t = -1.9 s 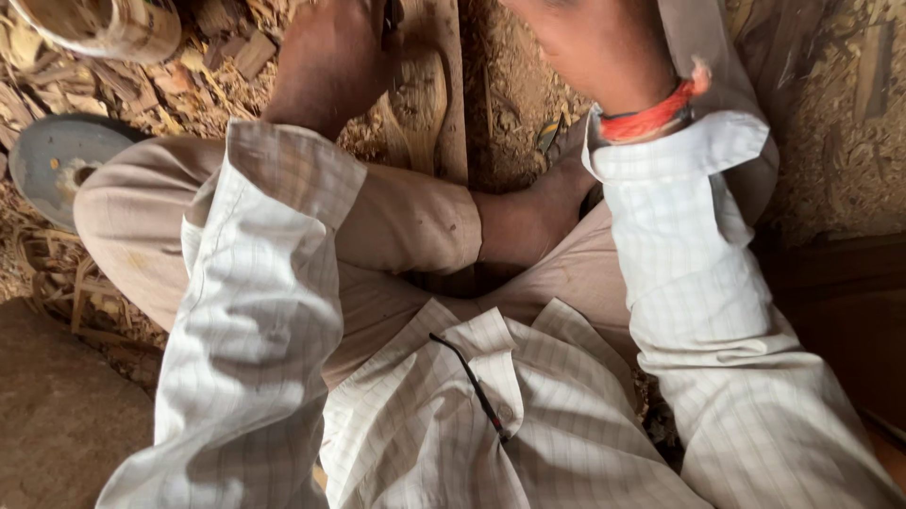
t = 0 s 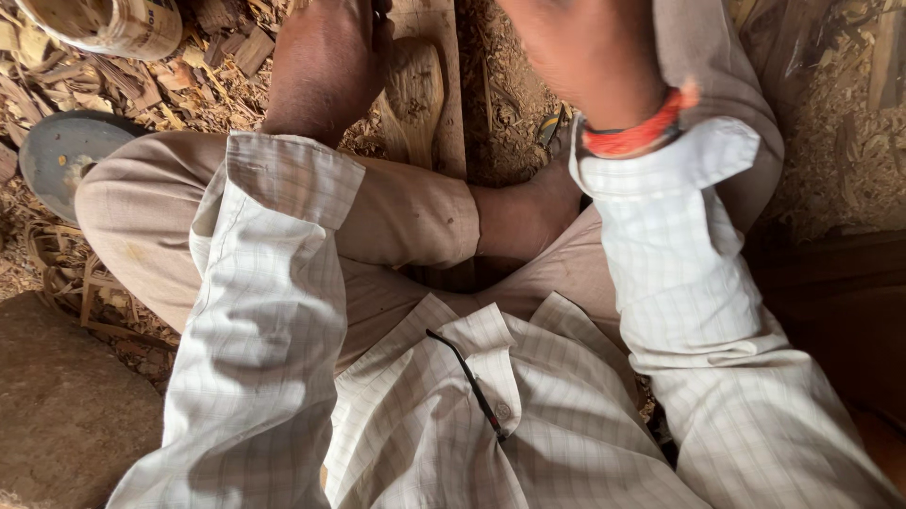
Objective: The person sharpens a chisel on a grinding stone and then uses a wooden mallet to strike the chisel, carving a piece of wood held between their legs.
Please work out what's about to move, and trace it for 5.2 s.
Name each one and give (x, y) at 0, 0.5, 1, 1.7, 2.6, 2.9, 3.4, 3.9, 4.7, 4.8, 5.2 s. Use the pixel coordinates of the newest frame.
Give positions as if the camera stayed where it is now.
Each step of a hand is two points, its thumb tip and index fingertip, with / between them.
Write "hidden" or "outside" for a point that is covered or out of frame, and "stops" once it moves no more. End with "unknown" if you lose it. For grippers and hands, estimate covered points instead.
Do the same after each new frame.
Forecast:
flat wooden mallet: hidden hidden outside (588, 7) (527, 9) (498, 15) (602, 20) (571, 15) (536, 25) (577, 5) (520, 39)
metal chisel: (379, 11) (387, 15) (390, 11) hidden hidden hidden (411, 125) (400, 92) stops
left hand: (388, 27)/(367, 16) (406, 42)/(372, 6) (402, 33)/outside (404, 32)/(396, 17) (419, 40)/(406, 25) (417, 37)/(407, 2) (482, 40)/(489, 55) (456, 17)/(476, 20) (446, 23)/(472, 46) (449, 24)/(469, 40) (470, 22)/(477, 29)

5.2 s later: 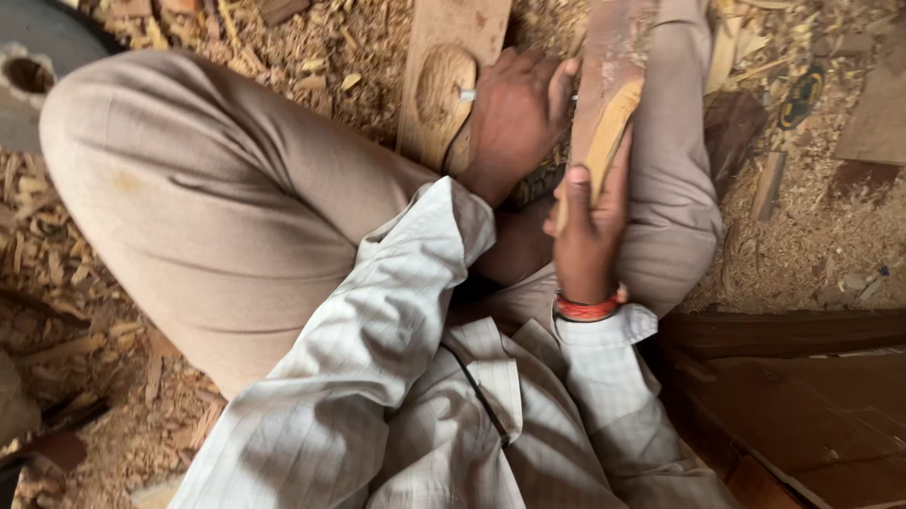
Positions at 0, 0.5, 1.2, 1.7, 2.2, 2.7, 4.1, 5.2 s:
flat wooden mallet: (609, 96) (681, 120) (678, 123) (628, 100) (691, 92) (692, 78) (594, 45) (641, 117)
metal chisel: (471, 95) (477, 91) (465, 86) (462, 90) (481, 75) hidden hidden hidden
left hand: (575, 63)/(565, 69) (567, 62)/(554, 68) (558, 43)/(548, 52) (550, 26)/(545, 42) (586, 57)/(568, 53) (539, 5)/(546, 1) outside unknown
right hand: (595, 173)/(644, 136) (621, 183)/(667, 147) (645, 188)/(684, 151) (601, 167)/(665, 119) (646, 160)/(701, 121) (633, 154)/(721, 106) (623, 114)/(712, 46) (635, 157)/(653, 122)

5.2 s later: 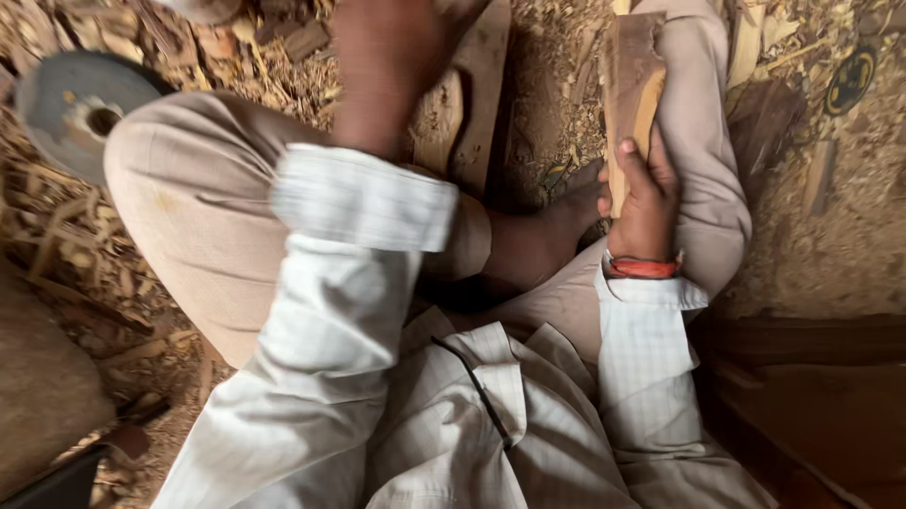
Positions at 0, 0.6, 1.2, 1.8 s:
flat wooden mallet: (633, 99) (644, 79) (701, 48) (590, 40)
carved wooden spoon: (437, 119) (464, 120) (450, 102) (450, 102)
right hand: (628, 140)/(648, 104) (633, 126)/(650, 89) (663, 108)/(725, 72) (622, 109)/(694, 45)

